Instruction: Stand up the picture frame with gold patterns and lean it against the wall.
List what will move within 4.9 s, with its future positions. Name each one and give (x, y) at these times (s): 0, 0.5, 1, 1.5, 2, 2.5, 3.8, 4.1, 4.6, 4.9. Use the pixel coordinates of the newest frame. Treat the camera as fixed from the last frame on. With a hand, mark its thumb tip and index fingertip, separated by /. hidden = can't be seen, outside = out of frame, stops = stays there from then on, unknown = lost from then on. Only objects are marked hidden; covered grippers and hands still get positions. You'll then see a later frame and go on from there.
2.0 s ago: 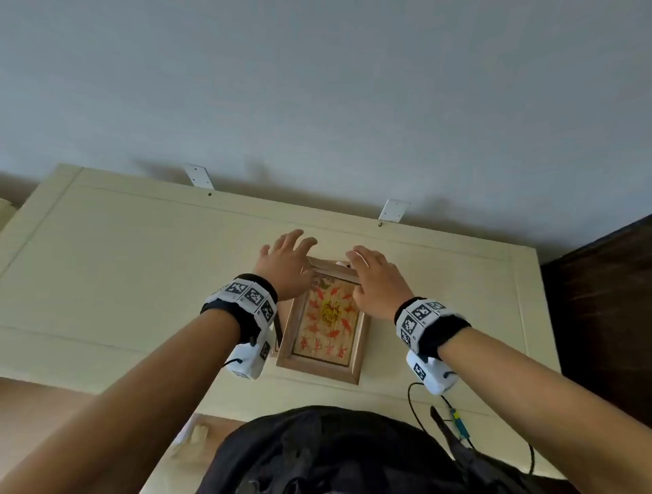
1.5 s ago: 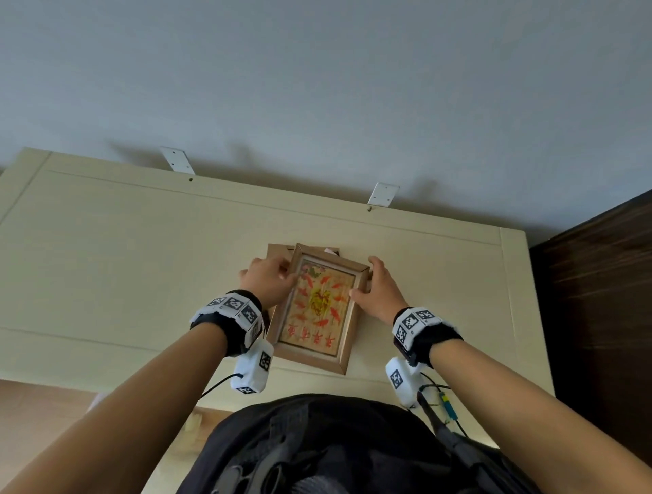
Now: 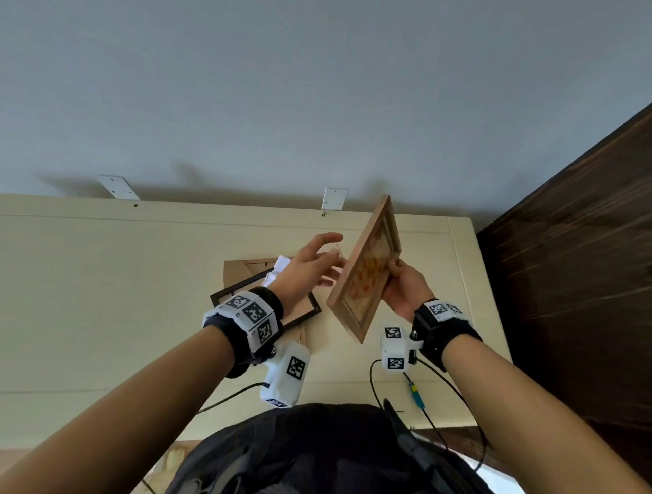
wooden picture frame with gold and red fish pattern: (367, 269) (390, 277) (383, 262) (383, 268) (378, 268) (371, 246) (408, 249) (405, 249) (399, 243) (399, 243)
left hand: (337, 251)/(347, 238) (363, 291)/(371, 250) (350, 250)/(356, 259) (361, 241)/(374, 251) (372, 240)/(369, 241) (384, 216)/(381, 219) (411, 190)/(405, 199) (407, 184)/(405, 197) (327, 209)/(325, 220) (276, 239)/(266, 238)
right hand: (391, 266)/(377, 257) (384, 272)/(367, 273) (388, 268)/(369, 262) (373, 281)/(364, 269) (390, 269)/(438, 251) (404, 258)/(404, 260) (420, 269)/(415, 262) (415, 272)/(414, 263) (388, 305)/(389, 315) (338, 289)/(333, 299)

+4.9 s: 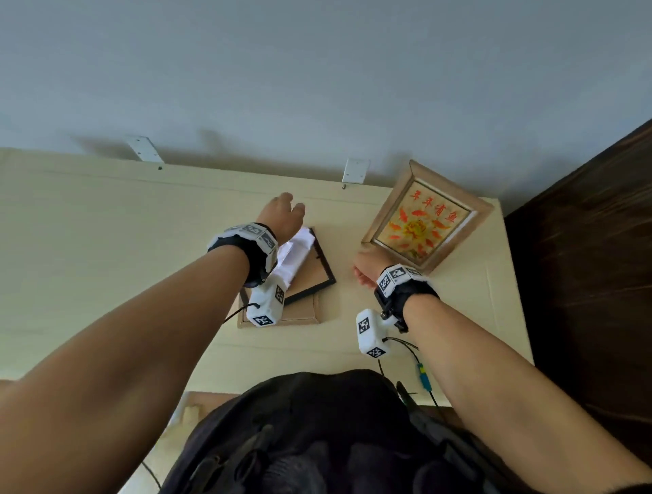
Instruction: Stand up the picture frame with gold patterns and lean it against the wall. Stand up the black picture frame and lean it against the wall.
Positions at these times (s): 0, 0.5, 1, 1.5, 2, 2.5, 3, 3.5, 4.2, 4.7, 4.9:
black picture frame: (290, 269) (290, 274) (285, 259) (287, 231) (274, 206) (246, 203) (161, 204) (124, 218) (155, 231) (150, 224) (142, 225)
left hand: (299, 206)/(290, 206) (275, 254)/(278, 242) (274, 223)/(266, 246) (280, 213)/(283, 196) (279, 193)/(269, 187) (242, 180)/(237, 191) (141, 174)/(152, 181) (85, 178)/(105, 197) (145, 185)/(148, 189) (141, 185)/(150, 173) (135, 186)/(141, 176)
right hand: (357, 263)/(352, 273) (304, 259)/(303, 265) (299, 213)/(295, 223) (309, 192)/(304, 205) (299, 201)/(287, 190) (259, 206)/(260, 181) (179, 195)/(172, 180) (137, 198)/(135, 201) (182, 209)/(189, 222) (181, 205)/(186, 216) (177, 212)/(179, 223)

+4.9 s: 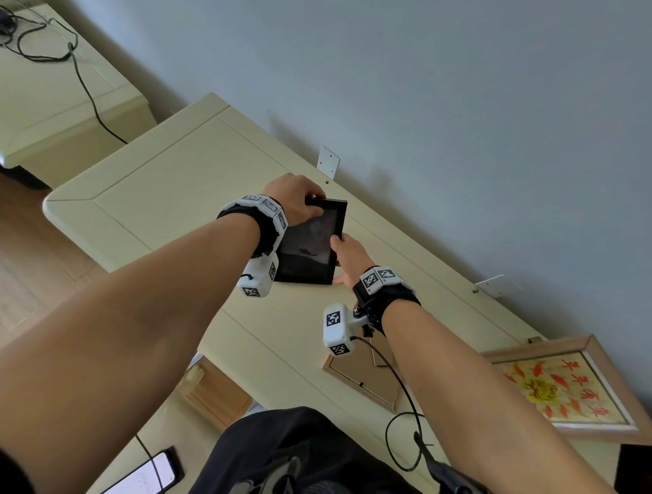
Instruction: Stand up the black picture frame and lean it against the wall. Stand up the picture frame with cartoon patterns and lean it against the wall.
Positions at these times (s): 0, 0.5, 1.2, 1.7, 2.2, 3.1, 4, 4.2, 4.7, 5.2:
black picture frame: (309, 242) (316, 258) (354, 283) stops
wooden picture frame with cartoon pattern: (368, 358) (368, 358) (368, 358) (368, 358) (385, 345) (396, 322) (423, 306) (429, 315) (430, 312) (429, 309)
left hand: (320, 206)/(324, 196) (332, 203)/(326, 191) (406, 297)/(411, 284) (374, 315)/(387, 285) (379, 298)/(377, 296) (394, 260)/(400, 262) (444, 284)/(426, 291) (453, 287)/(441, 302) (484, 294)/(444, 275) (466, 296)/(441, 293)
right hand: (331, 238)/(323, 245) (362, 262)/(354, 262) (430, 335)/(423, 335) (430, 347)/(419, 344) (426, 340)/(417, 343) (418, 355)/(409, 320) (445, 324)/(434, 309) (451, 327)/(442, 324) (452, 326)/(447, 321) (444, 330)/(439, 325)

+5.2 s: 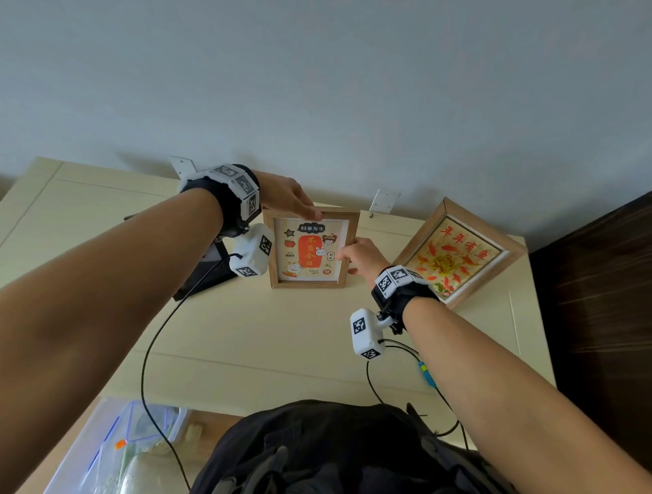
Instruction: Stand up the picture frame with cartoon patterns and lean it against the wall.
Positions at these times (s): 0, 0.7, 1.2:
wooden picture frame with cartoon pattern: (311, 247) (318, 226) (320, 218)
left hand: (326, 219)/(315, 229) (329, 200)/(328, 197) (335, 176)/(332, 179)
right hand: (340, 259)/(336, 257) (339, 238)/(335, 232) (342, 236)/(343, 221)

